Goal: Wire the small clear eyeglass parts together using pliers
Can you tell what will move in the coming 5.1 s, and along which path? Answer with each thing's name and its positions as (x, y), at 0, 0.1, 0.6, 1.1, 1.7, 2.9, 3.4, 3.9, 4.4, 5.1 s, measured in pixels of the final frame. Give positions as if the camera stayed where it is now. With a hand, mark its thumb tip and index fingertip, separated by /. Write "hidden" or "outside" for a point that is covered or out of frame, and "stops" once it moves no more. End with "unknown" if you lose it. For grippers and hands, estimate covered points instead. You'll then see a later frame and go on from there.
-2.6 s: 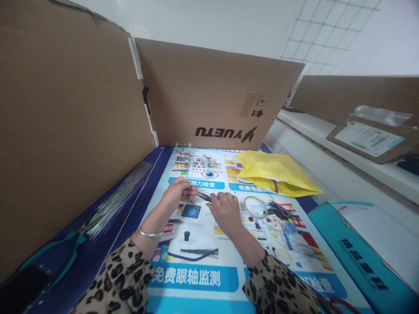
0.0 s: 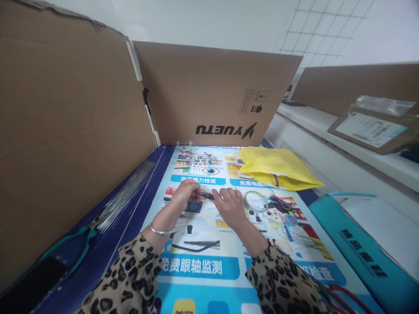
yellow-handled needle-nose pliers: (209, 195) (209, 195) (208, 197) (209, 198) (211, 198) (215, 194) (215, 194) (217, 193) (221, 190) (221, 190)
small silver wire piece with clear parts: (199, 193) (199, 193) (200, 193) (200, 193) (205, 191) (205, 186) stops
right hand: (213, 200)/(212, 192) (214, 200)/(212, 191) (213, 200)/(212, 192) (213, 200)/(212, 193) (212, 201)/(214, 195) (213, 197)/(216, 196) (213, 197)/(215, 198) (215, 195)/(217, 195) (219, 192)/(222, 192) (220, 192)/(222, 191)

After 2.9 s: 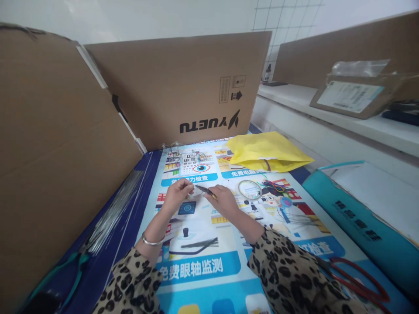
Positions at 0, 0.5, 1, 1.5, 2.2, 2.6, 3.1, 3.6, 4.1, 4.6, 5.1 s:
left hand: (194, 186)/(192, 188) (193, 188)/(193, 188) (194, 186)/(194, 188) (194, 187)/(194, 187) (191, 187)/(194, 185) (189, 191)/(191, 192) (192, 191)/(195, 189) (193, 191)/(195, 193) (190, 191)/(192, 195) (191, 191)/(193, 196) (193, 192)/(194, 198)
right hand: (205, 195)/(208, 193) (205, 195)/(207, 195) (207, 193)/(210, 192) (211, 188)/(215, 188) (211, 188)/(215, 187) (207, 192)/(210, 189) (207, 193)/(209, 190) (207, 192)/(209, 190) (207, 192)/(209, 188) (206, 195)/(206, 191) (209, 196)/(207, 189)

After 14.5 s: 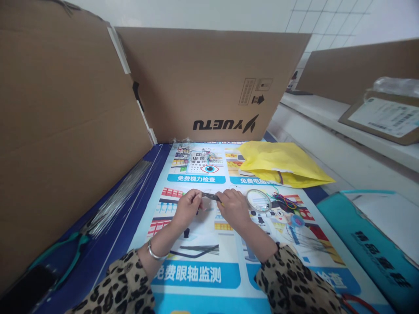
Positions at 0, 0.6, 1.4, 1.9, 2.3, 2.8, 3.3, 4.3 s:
small silver wire piece with clear parts: (204, 201) (203, 201) (201, 202) (205, 203) (202, 202) (203, 202) (203, 202) (211, 207)
left hand: (201, 195)/(203, 200) (201, 194)/(202, 200) (201, 194)/(200, 197) (202, 195)/(203, 199) (200, 194)/(200, 198) (200, 195)/(201, 198) (200, 195)/(201, 198) (209, 202)/(209, 207)
right hand: (219, 200)/(217, 196) (217, 200)/(216, 198) (208, 206)/(211, 202) (212, 202)/(213, 198) (208, 206)/(211, 199) (210, 205)/(212, 199) (210, 205)/(212, 199) (215, 199)/(215, 201)

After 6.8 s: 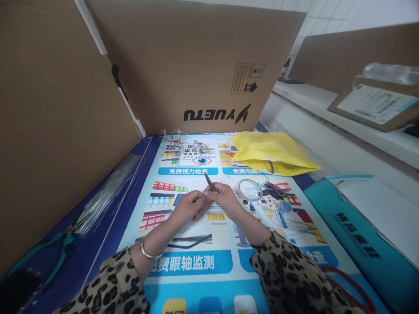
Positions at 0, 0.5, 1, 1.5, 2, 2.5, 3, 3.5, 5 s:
yellow-handled needle-nose pliers: (211, 185) (211, 184) (211, 184) (213, 190) (210, 192) (211, 192) (211, 194) stops
left hand: (207, 198)/(205, 203) (206, 198)/(201, 206) (205, 197)/(203, 203) (197, 192)/(201, 193) (197, 193)/(200, 195) (199, 194)/(201, 197) (200, 195)/(201, 199) (201, 195)/(201, 199) (200, 195)/(198, 202)
right hand: (206, 193)/(206, 194) (204, 192)/(205, 192) (203, 190)/(203, 190) (215, 192)/(215, 191) (219, 190)/(216, 188) (220, 190)/(218, 192) (220, 191)/(218, 192) (221, 193)/(219, 196) (222, 194)/(220, 195)

